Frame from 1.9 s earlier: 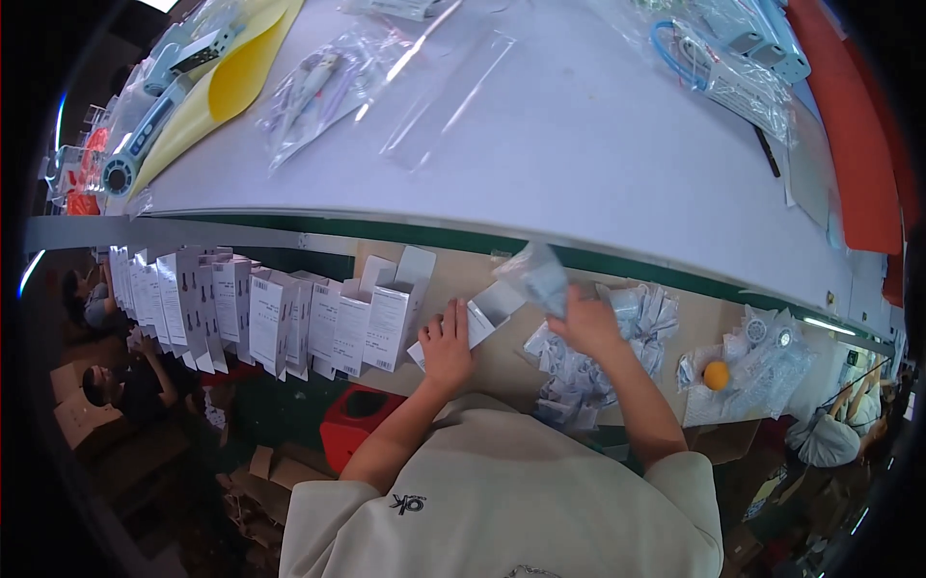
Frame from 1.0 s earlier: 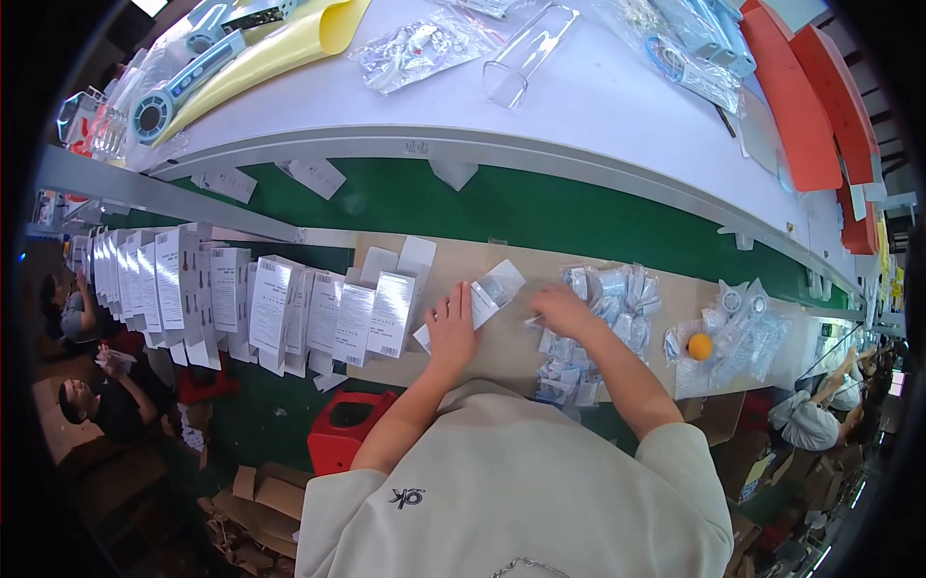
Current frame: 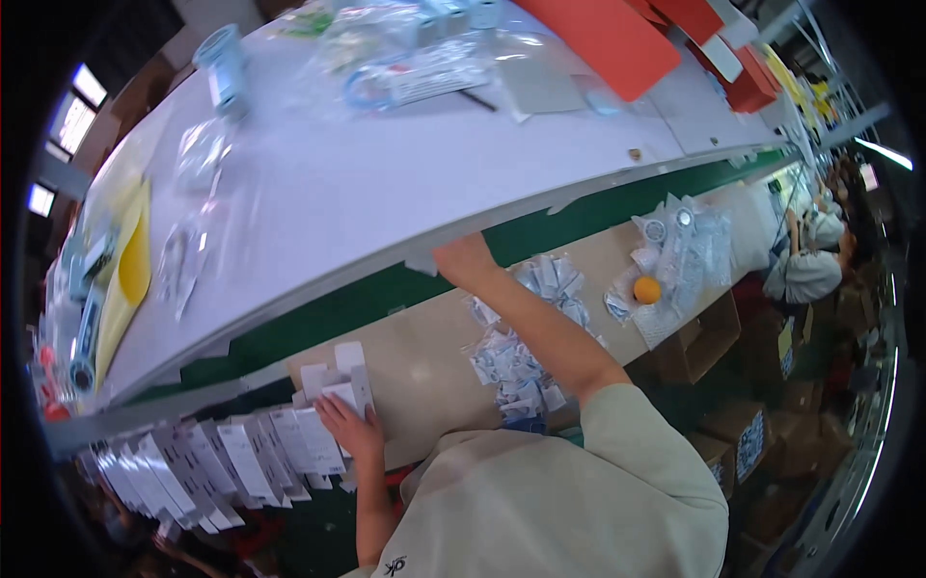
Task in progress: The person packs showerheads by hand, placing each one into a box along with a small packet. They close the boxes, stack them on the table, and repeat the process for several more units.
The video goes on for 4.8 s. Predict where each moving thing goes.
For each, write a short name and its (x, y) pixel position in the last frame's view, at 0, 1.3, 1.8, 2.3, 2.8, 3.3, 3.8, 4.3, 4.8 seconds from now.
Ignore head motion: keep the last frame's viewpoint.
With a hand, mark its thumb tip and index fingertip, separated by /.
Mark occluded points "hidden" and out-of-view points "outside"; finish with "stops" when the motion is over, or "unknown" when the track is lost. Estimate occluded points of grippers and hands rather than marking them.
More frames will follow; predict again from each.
white product box: (424, 262) (161, 377) stops
white product box: (343, 403) (405, 406) (405, 401) (408, 397) (404, 256) (329, 284) (267, 310) (219, 332) (219, 332)
white product box: (317, 438) (317, 438) (317, 438) (317, 438) (320, 412) (387, 413) stops
bagged showerhead: hidden (436, 369) (409, 382) hidden hidden hidden hidden hidden hidden
bagged showerhead: hidden (497, 239) (497, 239) (497, 239) (449, 310) (422, 353) (404, 379) (369, 414) hidden
small accessory packet: hidden hidden (475, 302) (410, 379) hidden hidden hidden hidden hidden
small accessory packet: hidden hidden hidden hidden hidden hidden hidden (477, 373) (407, 372)
left hand: (365, 409)/(328, 396) (412, 424)/(385, 396) (411, 423)/(381, 397) (413, 421)/(381, 395) (350, 416)/(309, 407) (405, 422)/(380, 398) (410, 418)/(383, 391) stops
right hand: (432, 249)/(422, 232) (449, 360)/(447, 349) (466, 312)/(472, 299) (407, 380)/(406, 371) (391, 258)/(383, 243) (490, 224)/(489, 206) (466, 389)/(458, 363) (471, 368)/(455, 357) (404, 359)/(412, 353)

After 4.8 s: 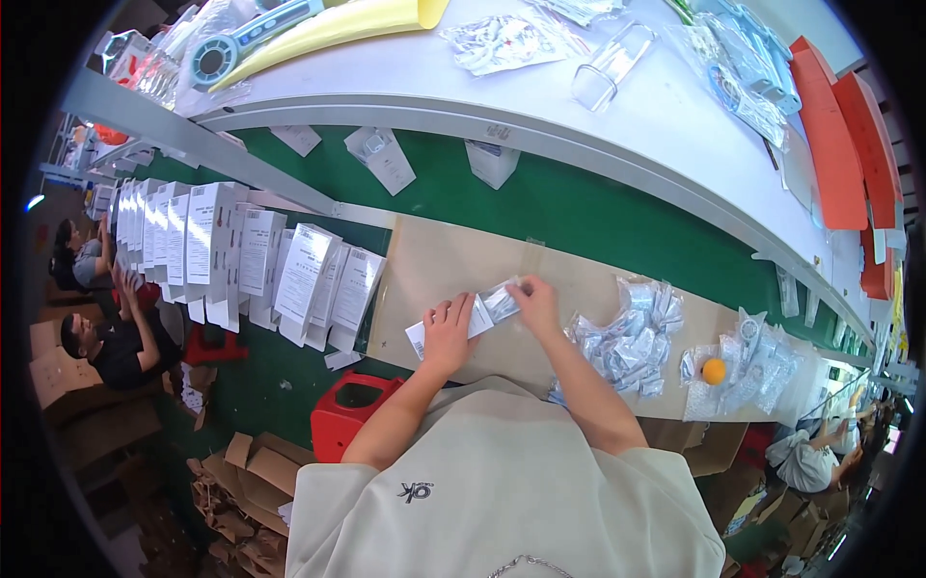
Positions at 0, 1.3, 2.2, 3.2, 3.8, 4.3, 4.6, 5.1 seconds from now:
white product box: (457, 322) (437, 150) (437, 150) (437, 150) hidden hidden hidden hidden
white product box: (356, 289) (423, 300) (477, 308) (550, 336) (545, 316) (556, 311) (576, 297) (541, 333)
white product box: (326, 286) (326, 286) (421, 303) (508, 287) stops
white product box: (302, 272) (324, 274) (411, 292) (442, 285) (436, 301) stops
white product box: hidden (284, 269) (368, 270) (397, 297) stops
white product box: hidden hidden (314, 259) (391, 230) stops
bagged showerhead: hidden (473, 157) (473, 157) (473, 157) (582, 194) (654, 226) (688, 244) (614, 326)
left hand: (473, 338)/(468, 296) (341, 290)/(298, 274) (399, 306)/(353, 274) (453, 347)/(453, 315) (543, 335)/(524, 291) (555, 328)/(542, 286) (548, 333)/(556, 272) (506, 354)/(524, 300)
right hand: (508, 286)/(516, 287) (432, 301)/(459, 276) (472, 304)/(494, 291) (579, 330)/(569, 302) (701, 279)/(714, 269) (684, 283)/(695, 268) (641, 327)/(661, 306) (600, 348)/(601, 314)

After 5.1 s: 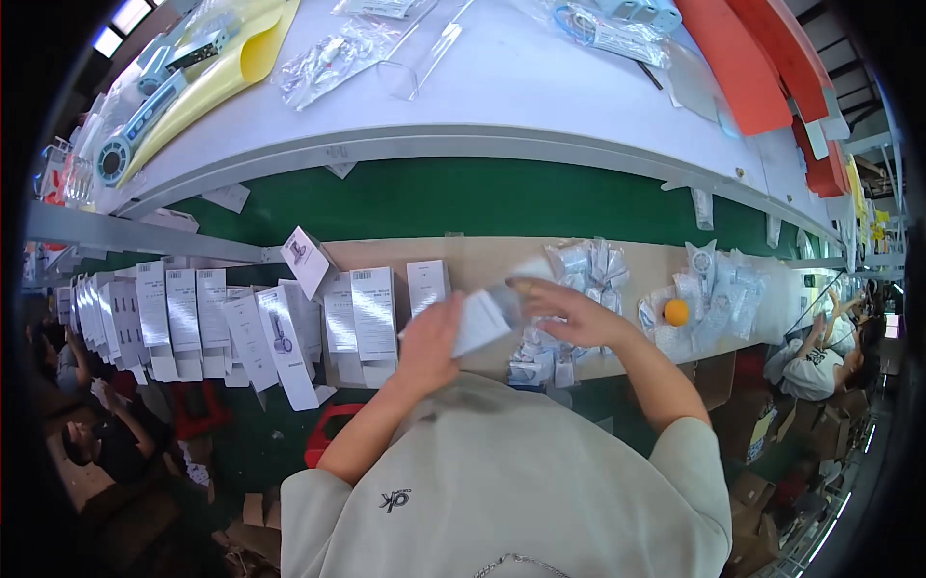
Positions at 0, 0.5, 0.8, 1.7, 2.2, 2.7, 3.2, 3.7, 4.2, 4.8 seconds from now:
white product box: (475, 322) (441, 319) (445, 323) (453, 317) (456, 300) (453, 213) hidden hidden hidden hidden
white product box: (427, 286) (427, 286) (427, 286) (427, 286) (427, 286) (427, 286) (430, 306) (489, 308) (452, 291) (467, 292)
bagged showerhead: (506, 302) (461, 294) (465, 299) (466, 288) (461, 271) hidden hidden hidden hidden hidden
bagged showerhead: (703, 207) (703, 207) (703, 207) (703, 207) (703, 207) (703, 207) hidden hidden hidden (544, 287)
small accessory packet: hidden (521, 308) (525, 307) (498, 271) (494, 269) hidden hidden hidden hidden hidden
left hand: (450, 351)/(449, 294) (438, 350)/(408, 298) (441, 354)/(416, 301) (438, 345)/(432, 294) (443, 332)/(435, 278) (465, 244)/(423, 207) (443, 185)/(428, 177) (466, 338)/(493, 275) (449, 319)/(428, 271) (436, 302)/(447, 264)
right hand: (539, 322)/(531, 288) (531, 319)/(532, 303) (540, 315)/(541, 303) (502, 273)/(516, 276) (492, 265)/(508, 263) (563, 313)/(556, 295) (420, 341)/(454, 301) (490, 339)/(497, 286) (580, 182)/(594, 174) (562, 304)/(556, 286)

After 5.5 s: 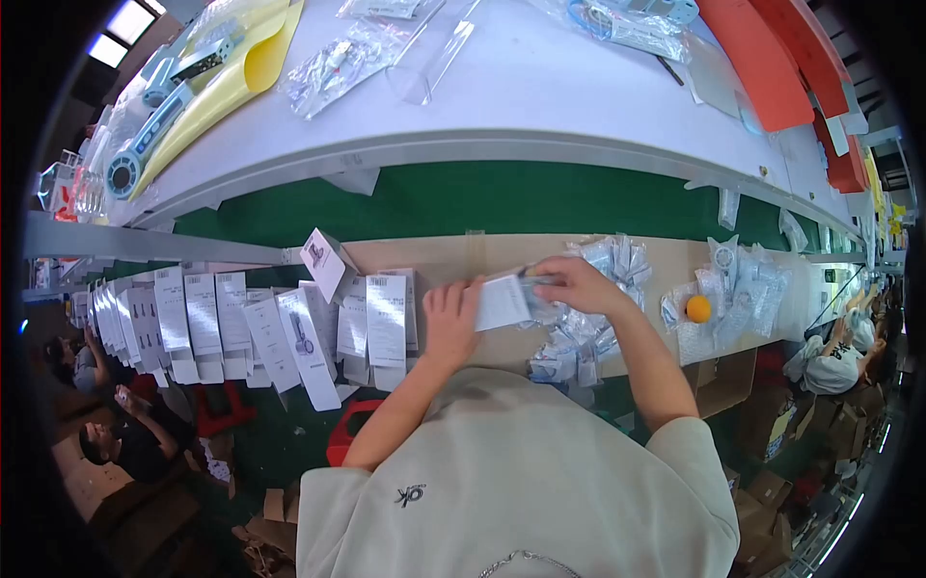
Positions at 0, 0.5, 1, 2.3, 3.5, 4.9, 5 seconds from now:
white product box: (498, 303) (474, 304) (485, 298) (352, 184) stops
white product box: (386, 321) (386, 321) (386, 321) (448, 286) (435, 282) (467, 295) (475, 263)
bagged showerhead: (538, 293) (494, 281) hidden hidden hidden hidden hidden
bagged showerhead: hidden hidden hidden (622, 261) (508, 313) hidden hidden
small accessory packet: hidden (525, 312) (515, 289) hidden hidden hidden hidden
left hand: (474, 323)/(473, 284) (473, 337)/(443, 292) (474, 320)/(463, 280) (419, 282)/(434, 268) (424, 267)/(426, 263) (452, 283)/(463, 275) (463, 288)/(463, 276)
right hand: (535, 302)/(526, 288) (532, 310)/(529, 300) (507, 286)/(508, 284) (597, 272)/(636, 242) (515, 350)/(530, 316) (500, 296)/(506, 299) (502, 264)/(513, 265)

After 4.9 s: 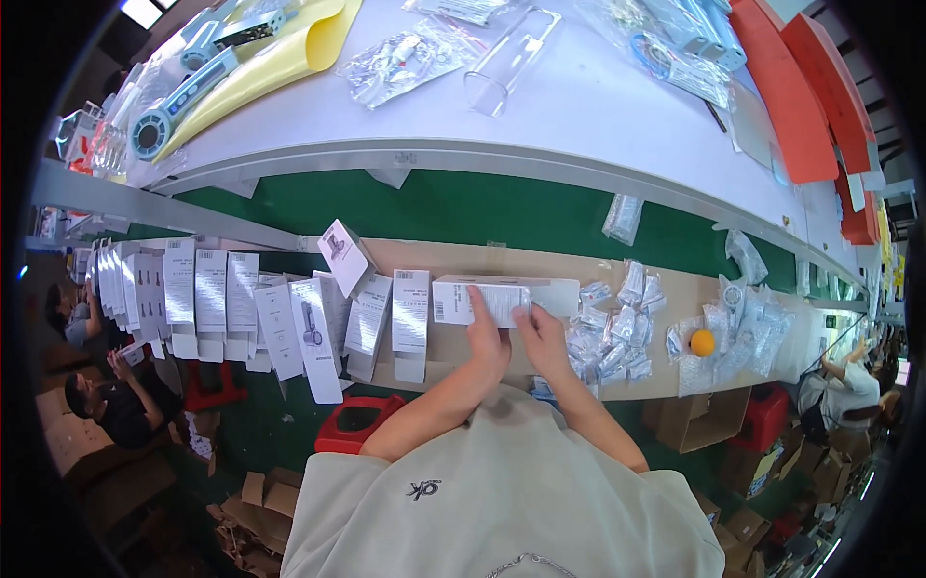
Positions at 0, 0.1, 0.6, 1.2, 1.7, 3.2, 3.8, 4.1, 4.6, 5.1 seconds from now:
white product box: (482, 303) (494, 274) hidden hidden (470, 193) hidden hidden hidden hidden hidden
white product box: (411, 311) (411, 311) (416, 317) (467, 312) (467, 321) (518, 282) (493, 240) (479, 218) (453, 179) (453, 179)
white product box: (344, 257) (344, 257) (344, 257) (344, 257) (344, 257) (344, 257) (485, 261) (478, 285) (479, 298) (475, 315)
bagged showerhead: (624, 218) (624, 218) (574, 261) (526, 301) (505, 308) hidden hidden hidden hidden hidden
bagged showerhead: (745, 256) (745, 256) (745, 256) (745, 256) (745, 256) (745, 256) (638, 258) (605, 259) (529, 298) (513, 305)
left hand: (470, 290)/(480, 284) (480, 297)/(480, 285) (421, 328)/(443, 314) (455, 341)/(454, 296) (454, 340)/(455, 299) (433, 303)/(428, 259) (454, 295)/(459, 256) (468, 317)/(456, 275) (459, 323)/(460, 279) (452, 338)/(458, 295)
right hand: (517, 308)/(522, 312) (522, 277)/(533, 280) (569, 181)/(579, 160) (530, 340)/(548, 316) (520, 321)/(515, 302) (531, 278)/(531, 269) (640, 229)/(649, 214) (604, 283)/(621, 270) (547, 329)/(554, 307) (586, 288)/(578, 273)

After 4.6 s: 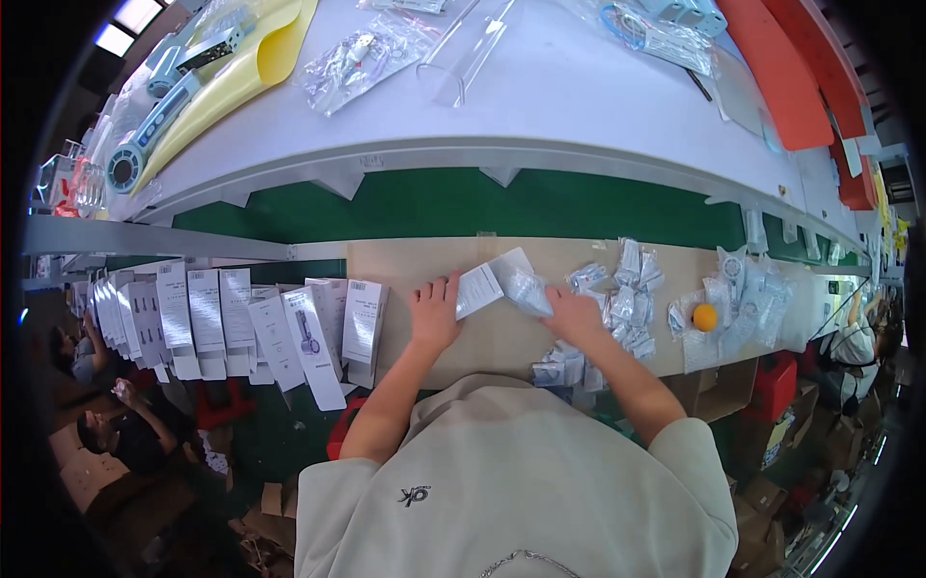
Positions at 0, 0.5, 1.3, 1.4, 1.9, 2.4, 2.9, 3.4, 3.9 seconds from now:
white product box: (472, 292) (469, 309) (464, 310) (467, 311) (548, 182) (526, 179) (503, 176) (477, 174) (477, 174)
white product box: (362, 321) (362, 321) (362, 321) (362, 321) (370, 294) (436, 322) (442, 327) (445, 316) (447, 316)
bagged showerhead: (524, 288) (505, 296) hidden hidden hidden hidden hidden hidden hidden
bagged showerhead: hidden hidden hidden hidden hidden hidden (621, 252) (508, 307) (491, 305)
small accessory packet: (587, 276) (587, 277) (508, 286) hidden hidden hidden hidden hidden hidden
left hand: (456, 317)/(453, 272) (451, 332)/(453, 289) (453, 333)/(452, 290) (454, 332)/(454, 290) (385, 302)/(354, 268) (408, 306)/(384, 321) (442, 349)/(437, 307) (446, 334)/(442, 293) (446, 335)/(443, 296)
right hand: (546, 316)/(552, 293) (583, 271)/(573, 257) (505, 298)/(510, 282) (498, 304)/(500, 293) (556, 181)/(556, 171) (672, 225)/(685, 213) (623, 265)/(629, 256) (538, 331)/(534, 307) (507, 316)/(496, 296)

